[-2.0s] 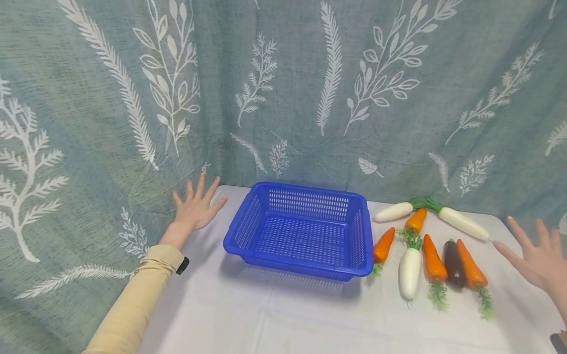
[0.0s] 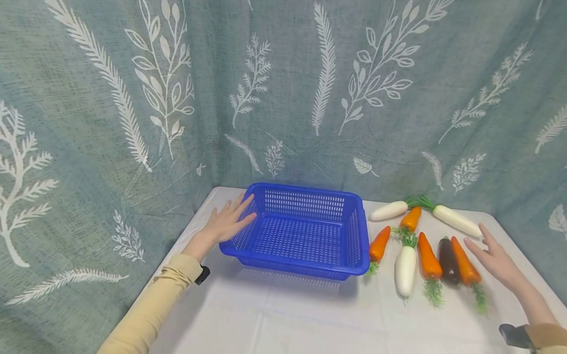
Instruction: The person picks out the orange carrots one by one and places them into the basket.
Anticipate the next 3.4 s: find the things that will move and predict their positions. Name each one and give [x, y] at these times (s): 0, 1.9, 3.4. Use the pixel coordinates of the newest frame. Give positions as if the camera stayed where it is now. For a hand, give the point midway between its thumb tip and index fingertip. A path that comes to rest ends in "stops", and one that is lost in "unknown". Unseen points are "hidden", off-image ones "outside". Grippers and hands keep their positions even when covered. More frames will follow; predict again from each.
right hand: [458, 229] [445, 254] [456, 250]

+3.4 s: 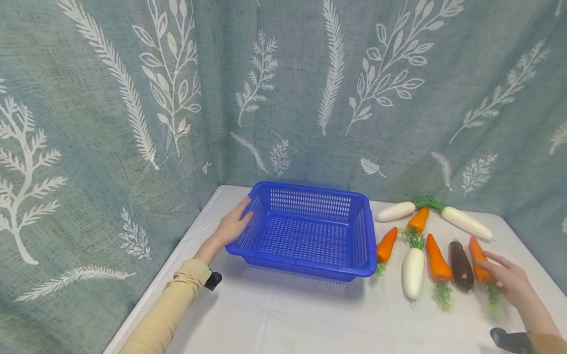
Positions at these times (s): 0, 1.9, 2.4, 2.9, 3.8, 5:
orange carrot with green leaves: [480, 262] hidden hidden [402, 221] [373, 212] [338, 215]

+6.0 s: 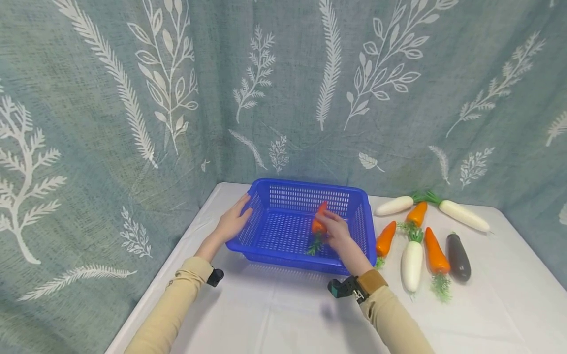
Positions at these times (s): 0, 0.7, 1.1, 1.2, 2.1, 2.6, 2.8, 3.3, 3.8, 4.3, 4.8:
orange carrot with green leaves: [320, 219] [316, 230] [300, 226] stops
right hand: [308, 213] [302, 223] [301, 228] [302, 228] [301, 226] [300, 226] [300, 226] [300, 226] [299, 226] [300, 221] [305, 217]

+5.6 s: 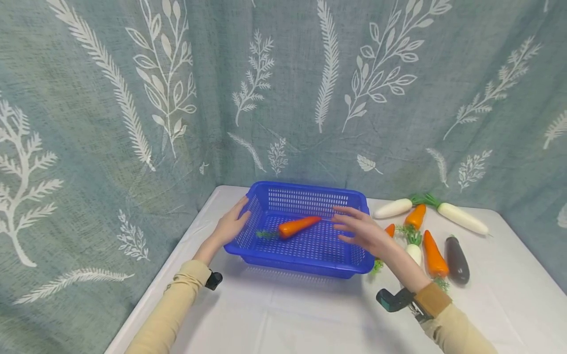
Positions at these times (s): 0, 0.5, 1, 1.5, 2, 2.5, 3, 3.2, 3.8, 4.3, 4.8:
right hand: [324, 211] [341, 205] [364, 202] [376, 217] [370, 227] [365, 236] stops

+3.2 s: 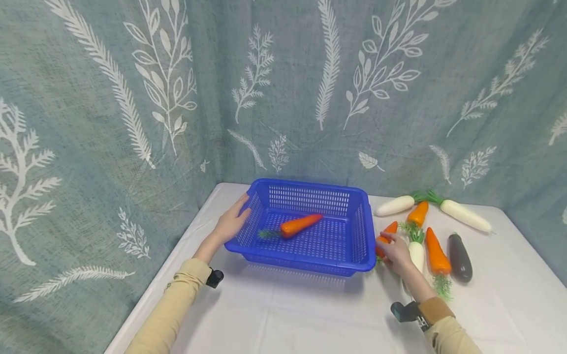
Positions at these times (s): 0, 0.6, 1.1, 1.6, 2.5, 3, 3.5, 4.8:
orange carrot with green leaves: [386, 239] [386, 239] [386, 239] [386, 239] [392, 226] [399, 218] [397, 216] [375, 211]
right hand: [366, 237] [365, 236] [365, 236] [365, 235] [375, 220] [381, 213] [378, 211] [359, 206]

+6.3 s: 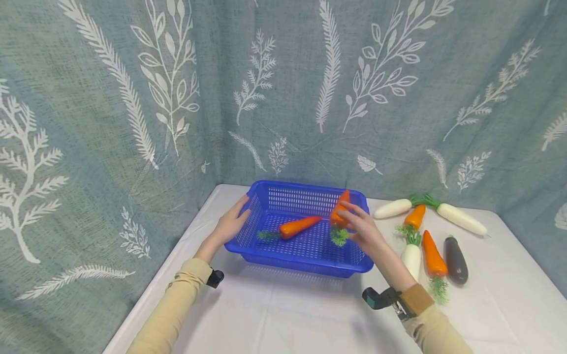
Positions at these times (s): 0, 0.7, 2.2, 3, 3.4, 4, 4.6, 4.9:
orange carrot with green leaves: [341, 209] [328, 215] [315, 229] [313, 236] [310, 237] [301, 233] stops
right hand: [328, 206] [315, 210] [300, 223] [296, 237] stops

